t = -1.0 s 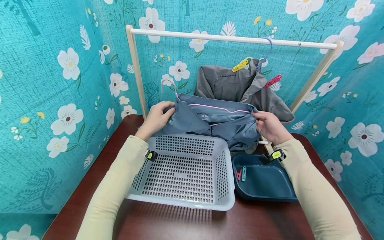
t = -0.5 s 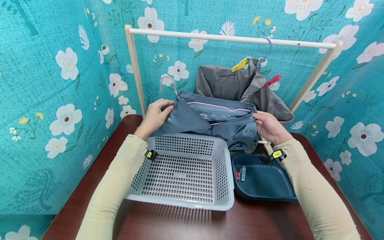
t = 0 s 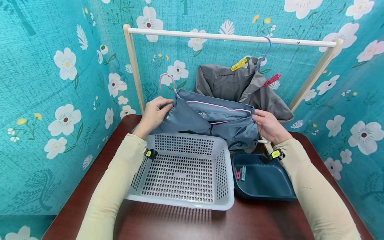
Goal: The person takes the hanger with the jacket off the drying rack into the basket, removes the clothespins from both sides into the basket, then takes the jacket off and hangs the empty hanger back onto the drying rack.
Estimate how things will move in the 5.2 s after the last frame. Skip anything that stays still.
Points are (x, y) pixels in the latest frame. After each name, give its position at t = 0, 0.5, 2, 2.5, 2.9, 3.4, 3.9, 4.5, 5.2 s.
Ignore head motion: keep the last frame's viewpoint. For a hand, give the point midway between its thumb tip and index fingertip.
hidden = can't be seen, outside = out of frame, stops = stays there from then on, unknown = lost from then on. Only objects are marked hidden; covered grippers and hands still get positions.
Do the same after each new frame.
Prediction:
pink wire hanger: (193, 102) (191, 97) (189, 100) (191, 111) (193, 115) (194, 115) (197, 113) (202, 110) (214, 105)
blue-gray jacket: (206, 121) (206, 119) (202, 130) (201, 136) stops
left hand: (177, 102) (175, 99) (182, 100) (185, 109) (187, 112) (188, 111) (189, 110) (182, 109) (173, 112)
right hand: (253, 114) (248, 118) (210, 154) (221, 135) (240, 118) (242, 128) (245, 126) (252, 123) (263, 122)

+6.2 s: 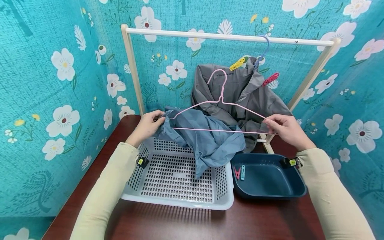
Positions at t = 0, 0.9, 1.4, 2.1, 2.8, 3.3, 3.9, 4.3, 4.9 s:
pink wire hanger: (220, 105) (226, 101) (229, 93) (217, 93) (216, 88) (216, 86) (213, 81) (210, 71) (202, 59)
blue-gray jacket: (201, 138) (199, 139) (198, 140) (196, 140) (195, 141) (190, 142) stops
left hand: (169, 117) (161, 125) (163, 128) (194, 155) (194, 157) (157, 112) (143, 91) (143, 96) (144, 96)
right hand: (269, 122) (274, 121) (275, 120) (264, 118) (260, 115) (261, 113) (259, 109) (256, 102) (244, 91)

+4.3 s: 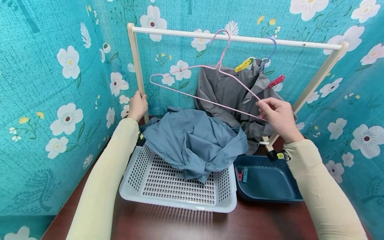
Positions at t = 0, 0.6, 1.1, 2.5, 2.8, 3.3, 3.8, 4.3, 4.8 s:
pink wire hanger: (215, 72) (208, 60) (195, 69) (162, 67) (158, 66) stops
left hand: (147, 96) (147, 95) (147, 96) (148, 95) (148, 95) (148, 95) (152, 119) (158, 129) (161, 127)
right hand: (261, 104) (250, 93) (237, 95) (200, 95) (196, 95) (199, 101) (220, 118) (244, 137) (238, 141)

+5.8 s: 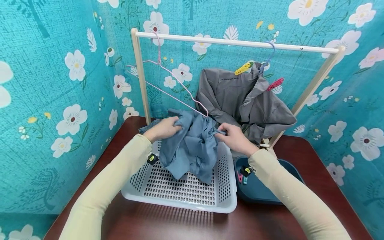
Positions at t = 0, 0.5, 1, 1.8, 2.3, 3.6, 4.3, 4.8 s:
blue-gray jacket: (190, 145) (191, 148) (190, 147) (191, 148) (190, 147) (190, 158) stops
left hand: (184, 127) (193, 156) (179, 134) (189, 132) (185, 123) (176, 125) (191, 125) (191, 128)
right hand: (220, 135) (209, 153) (217, 135) (211, 136) (216, 132) (220, 122) (208, 126) (207, 129)

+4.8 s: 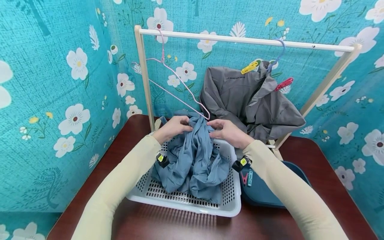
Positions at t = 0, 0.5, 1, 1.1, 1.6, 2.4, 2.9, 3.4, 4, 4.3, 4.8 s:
blue-gray jacket: (193, 159) (190, 164) (189, 164) (189, 163) (191, 161) (192, 164) (191, 164) (192, 163) (189, 168) stops
left hand: (195, 128) (194, 148) (174, 128) (174, 128) (193, 128) (191, 153) (184, 132) (188, 123) (187, 131) (174, 143) (180, 133)
right hand: (211, 129) (208, 156) (216, 130) (214, 130) (208, 127) (208, 158) (214, 135) (210, 133) (199, 144) (203, 146) (204, 155)

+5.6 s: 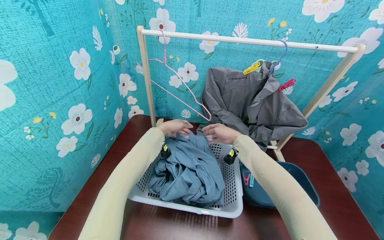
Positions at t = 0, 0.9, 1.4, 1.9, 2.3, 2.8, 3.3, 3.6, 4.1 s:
left hand: (194, 127) (186, 136) (188, 155) (185, 172) (186, 174) (186, 175) (184, 144) (171, 117) (154, 105)
right hand: (208, 131) (200, 141) (198, 164) (203, 177) (202, 178) (202, 176) (210, 153) (227, 137) (265, 111)

